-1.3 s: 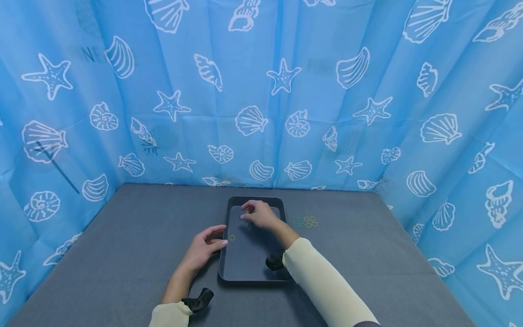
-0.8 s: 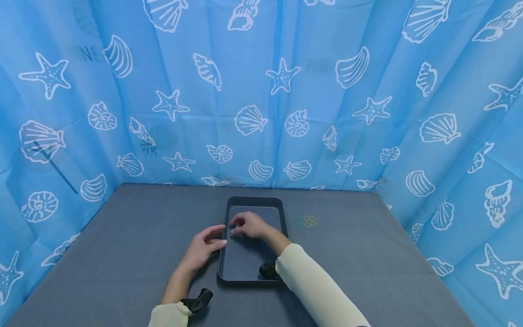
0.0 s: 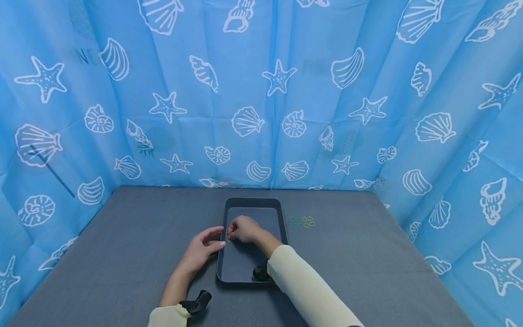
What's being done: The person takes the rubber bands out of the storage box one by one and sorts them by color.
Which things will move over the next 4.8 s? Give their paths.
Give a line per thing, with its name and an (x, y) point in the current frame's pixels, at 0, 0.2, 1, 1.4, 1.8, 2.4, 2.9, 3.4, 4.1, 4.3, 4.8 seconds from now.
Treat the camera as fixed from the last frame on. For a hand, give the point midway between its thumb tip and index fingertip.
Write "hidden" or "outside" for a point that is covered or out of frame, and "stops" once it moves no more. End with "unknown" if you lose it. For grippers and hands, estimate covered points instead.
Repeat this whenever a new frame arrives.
yellow rubber band: (230, 239) (229, 239) (235, 225) (242, 214) (254, 210) (268, 208) (279, 209) (289, 213) (300, 219) (302, 220) (307, 222)
right hand: (234, 238) (234, 238) (240, 223) (248, 212) (259, 208) (273, 206) (284, 207) (294, 210) (306, 217) (309, 218) (314, 221)

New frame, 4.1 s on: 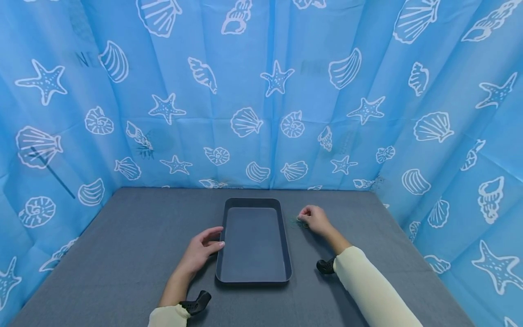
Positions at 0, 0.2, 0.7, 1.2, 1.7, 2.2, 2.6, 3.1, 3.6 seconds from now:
yellow rubber band: (299, 219) (301, 220) (307, 222) (313, 223) stops
right hand: (305, 217) (308, 218) (314, 221) (319, 222) (322, 223) (323, 223) stops

